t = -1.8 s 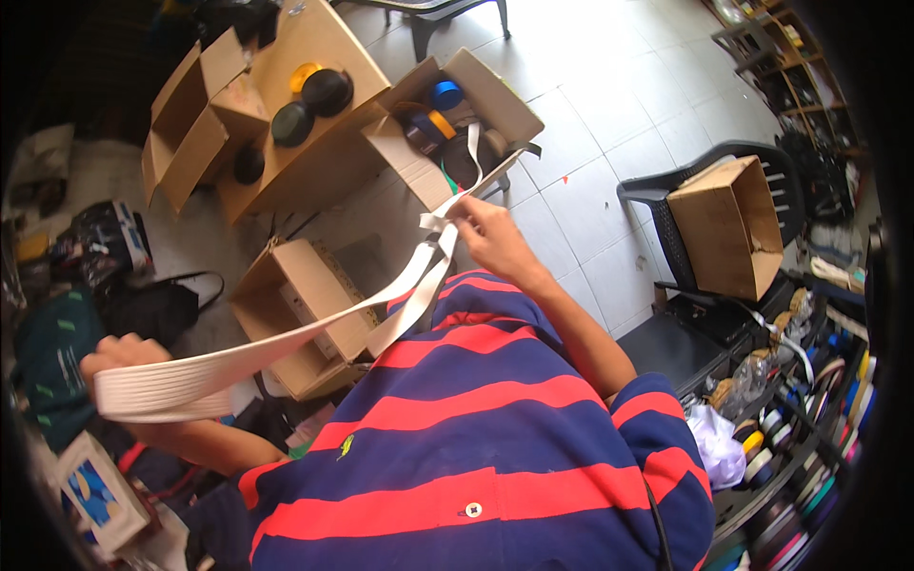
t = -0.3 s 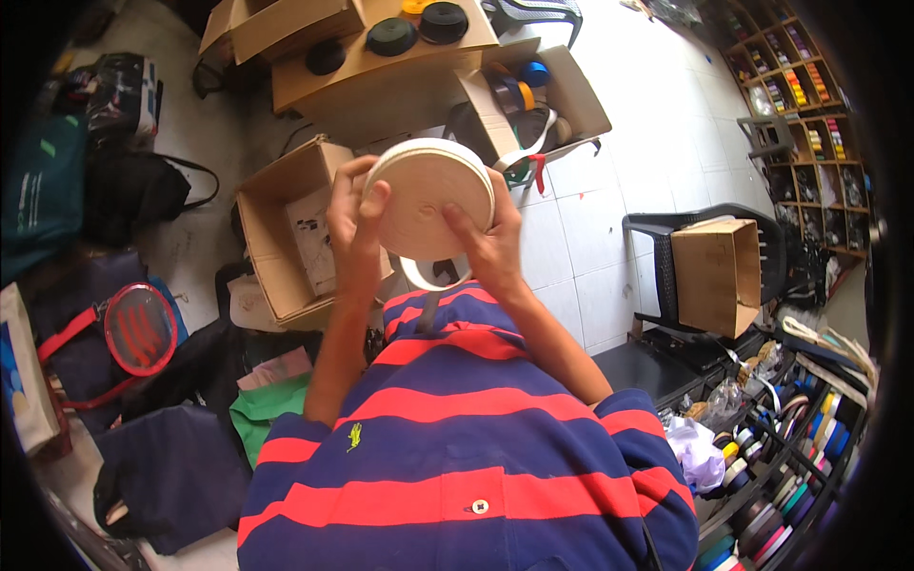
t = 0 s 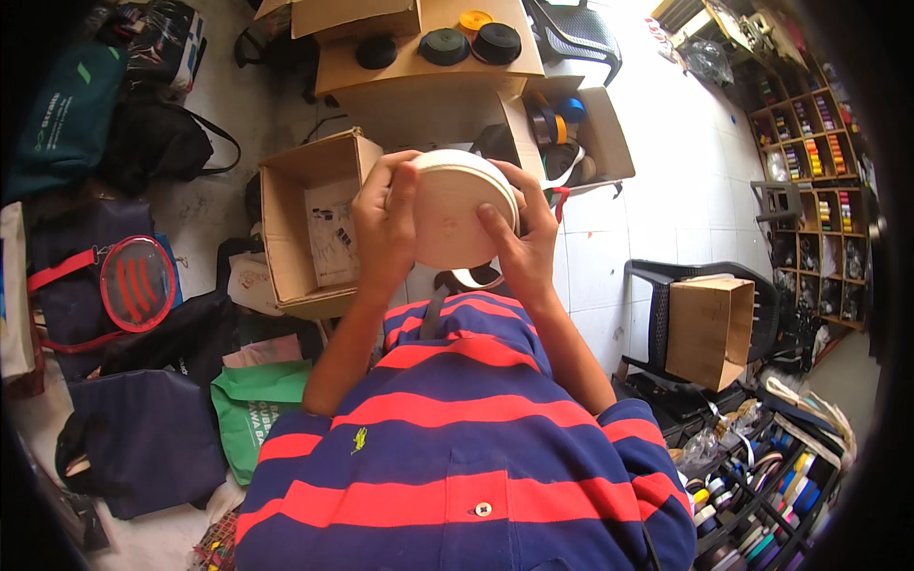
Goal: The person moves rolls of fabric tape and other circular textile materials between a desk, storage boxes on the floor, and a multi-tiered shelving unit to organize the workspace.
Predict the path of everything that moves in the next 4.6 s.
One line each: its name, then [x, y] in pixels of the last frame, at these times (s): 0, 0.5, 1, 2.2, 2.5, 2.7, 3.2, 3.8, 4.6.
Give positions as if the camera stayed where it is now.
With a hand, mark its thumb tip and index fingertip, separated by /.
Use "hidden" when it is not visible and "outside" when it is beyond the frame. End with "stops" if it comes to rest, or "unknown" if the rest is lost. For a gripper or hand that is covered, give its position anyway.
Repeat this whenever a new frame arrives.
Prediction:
large cream webbing roll: [457, 211] [517, 149] [592, 107] [466, 54] [444, 43] [445, 41] [447, 42] stops
small dark green webbing roll: [443, 44] [443, 44] [443, 44] [427, 54] [407, 73] [419, 77] [424, 65] [447, 37] [449, 35]
thick brown webbing roll: [565, 169] [565, 169] [565, 169] [565, 169] [565, 169] [565, 169] [565, 169] [565, 169] [543, 182]
left hand: [411, 169]/[420, 163] [492, 115]/[490, 120] [550, 85]/[551, 97] [433, 68]/[428, 38] [416, 87]/[406, 56] [423, 94]/[419, 58] [427, 83]/[428, 47] [452, 63]/[457, 29] [531, 155]/[535, 152]
right hand: [471, 209]/[491, 164] [527, 149]/[531, 117] [605, 110]/[600, 100] [481, 68]/[495, 65] [455, 53]/[474, 58] [455, 52]/[475, 58] [464, 63]/[473, 64] [472, 91]/[472, 92] [555, 189]/[561, 199]

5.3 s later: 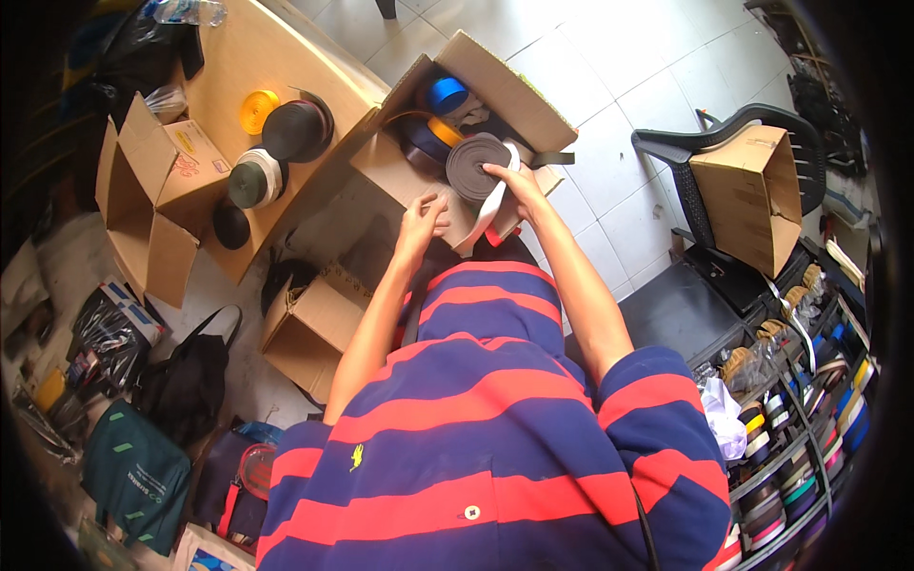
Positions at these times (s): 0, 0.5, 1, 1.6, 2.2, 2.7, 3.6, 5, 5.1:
thick brown webbing roll: [478, 167] [383, 178] [350, 349] [627, 453] [656, 440] [664, 372] [646, 364] [384, 467] [369, 458]
left hand: [445, 203]/[439, 195] [384, 182]/[360, 156] [356, 329]/[347, 262] [727, 552]/[795, 518] [713, 481]/[765, 450] [674, 346]/[681, 310] [629, 357]/[597, 321] [355, 471]/[347, 443] [343, 464]/[332, 437]
right hand: [486, 168]/[492, 158] [486, 164]/[482, 178] [364, 336]/[374, 273] [643, 442]/[664, 424] [666, 430]/[683, 417] [691, 349]/[699, 317] [648, 332]/[645, 292] [366, 445]/[365, 426] [354, 430]/[357, 414]

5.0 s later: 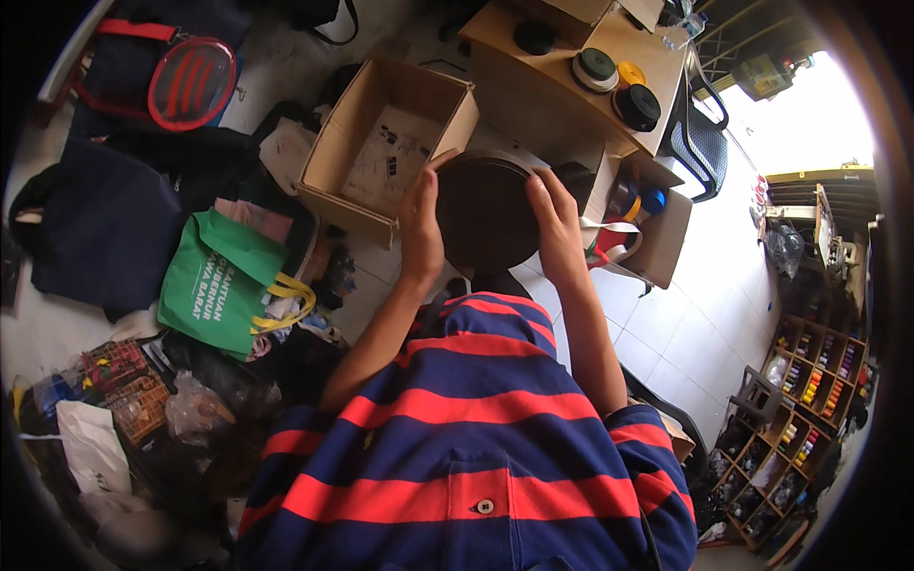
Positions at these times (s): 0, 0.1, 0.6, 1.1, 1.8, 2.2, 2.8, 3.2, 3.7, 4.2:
thick brown webbing roll: [487, 211] [496, 187] [540, 105] [486, 43] [498, 46] [503, 32] [502, 23] stops
thin glossy brown ribbon roll: [620, 195] [620, 195] [620, 195] [620, 195] [620, 195] [620, 195] [620, 195] [627, 203] [633, 172] [590, 105]
left hand: [428, 169]/[455, 155] [432, 148]/[456, 134] [514, 103]/[488, 97] [476, 26]/[468, 25] [494, 25]/[485, 16] [494, 31]/[483, 18] [560, 142]/[563, 136] [567, 159]/[567, 157] [611, 154]/[604, 158] [570, 101]/[574, 102]
right hand: [531, 179]/[517, 176] [544, 163]/[524, 166] [580, 129]/[560, 120] [563, 114]/[551, 115] [557, 118]/[546, 122] [583, 154]/[573, 156] [599, 202]/[617, 207] [620, 216]/[630, 225] [645, 200]/[644, 204] [602, 130]/[597, 132]

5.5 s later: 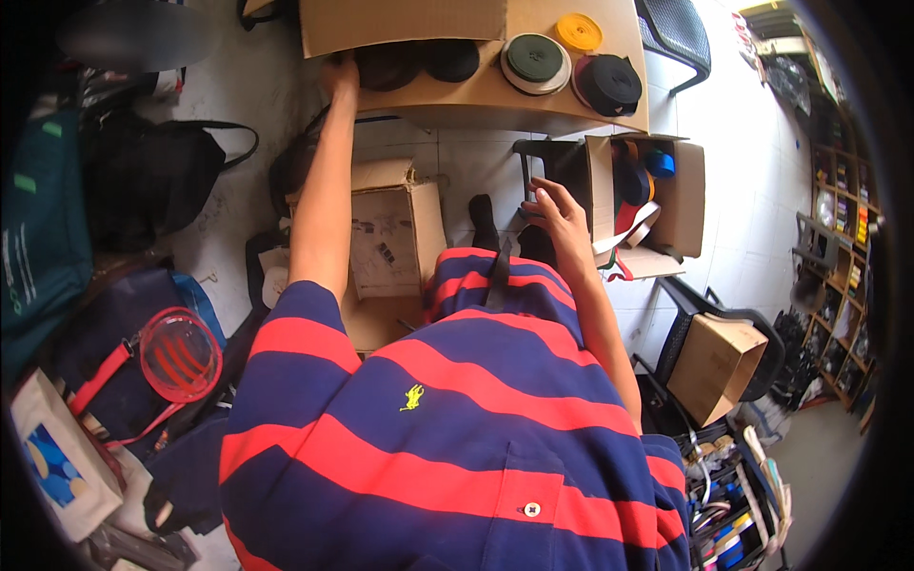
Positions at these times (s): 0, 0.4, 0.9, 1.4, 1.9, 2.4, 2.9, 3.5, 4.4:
small white tape roll: [641, 228] [641, 228] [642, 232] [633, 231] [672, 241] [651, 240] [652, 245] [647, 261] [727, 401]
left hand: [347, 43]/[340, 55] [342, 65]/[333, 51] [488, 139]/[472, 119] [604, 238]/[602, 227] [610, 250]/[601, 258] [500, 274]/[493, 272] [116, 355]/[128, 353] [329, 258]/[318, 218] [733, 395]/[732, 369]
right hand: [540, 191]/[532, 181] [571, 212]/[562, 207] [622, 224]/[621, 222] [610, 212]/[606, 220] [635, 235]/[635, 230] [612, 248]/[619, 226] [608, 241]/[604, 223] [646, 264]/[655, 249] [729, 415]/[739, 384]

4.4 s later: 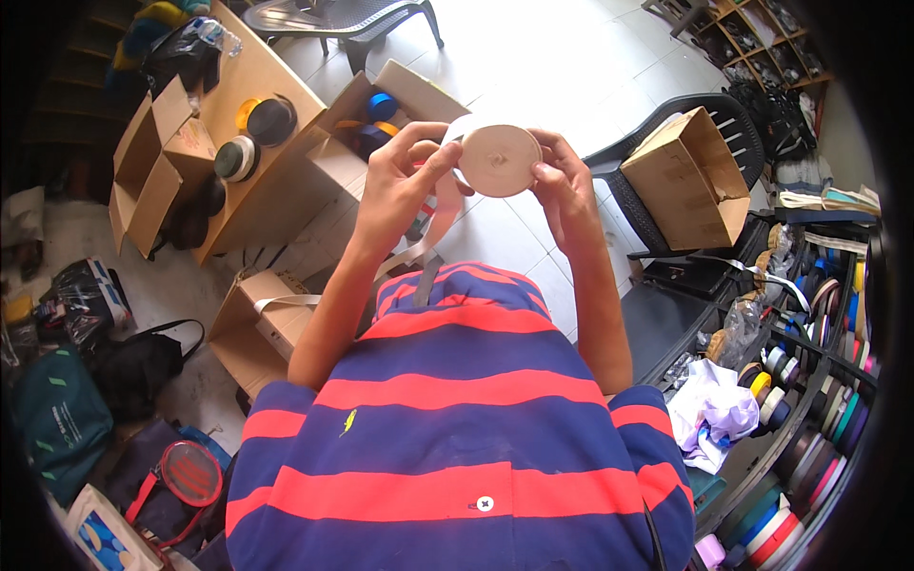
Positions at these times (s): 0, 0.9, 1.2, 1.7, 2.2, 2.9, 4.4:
small white tape roll: [498, 160] [587, 209] [597, 207] [676, 209] [717, 174] [570, 156] [153, 406]
left hand: [456, 146]/[452, 136] [487, 176]/[480, 144] [584, 229]/[593, 170] [633, 190]/[637, 167] [712, 185]/[705, 157] [594, 166]/[575, 114] [147, 383]/[145, 362]
right hand: [531, 165]/[521, 132] [579, 213]/[577, 180] [577, 223]/[592, 168] [668, 204]/[683, 181] [750, 190]/[733, 155] [625, 163]/[608, 134] [180, 370]/[152, 366]

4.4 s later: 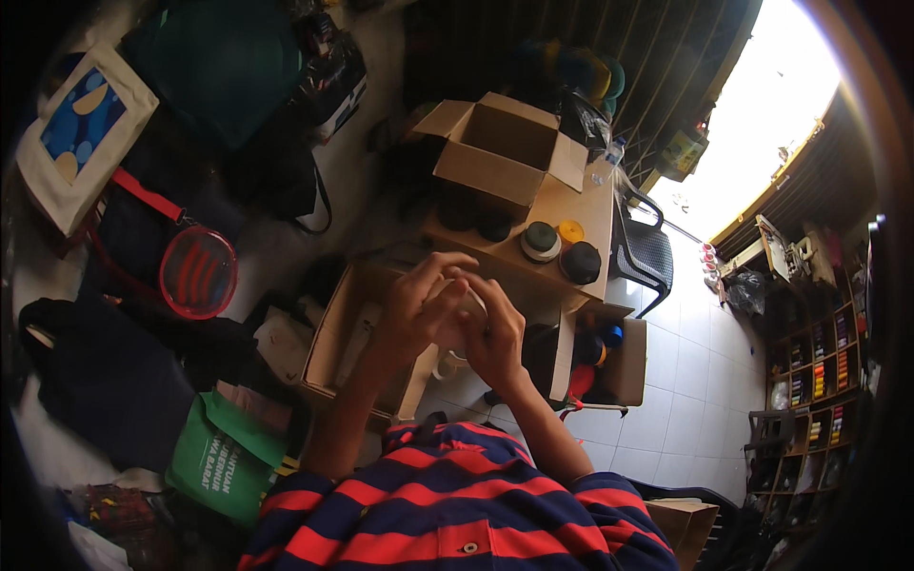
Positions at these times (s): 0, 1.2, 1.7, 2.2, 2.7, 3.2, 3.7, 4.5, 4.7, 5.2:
small white tape roll: [463, 310] [618, 303] [663, 318] [625, 302] [540, 295] [488, 312] [598, 393] [685, 557] [684, 561] [720, 553]
left hand: [464, 284]/[466, 266] [632, 287]/[616, 272] [672, 295]/[660, 295] [614, 276]/[612, 272] [527, 295]/[515, 280] [464, 287]/[478, 287] [619, 382]/[629, 366] [693, 556]/[696, 546] [691, 564]/[698, 558] [737, 551]/[732, 556]
right hand: [460, 311]/[463, 277] [603, 311]/[633, 273] [644, 321]/[671, 285] [620, 313]/[639, 277] [537, 301]/[551, 264] [481, 318]/[493, 278] [644, 393]/[637, 384] outside/[681, 569] outside [700, 562]/[713, 569]

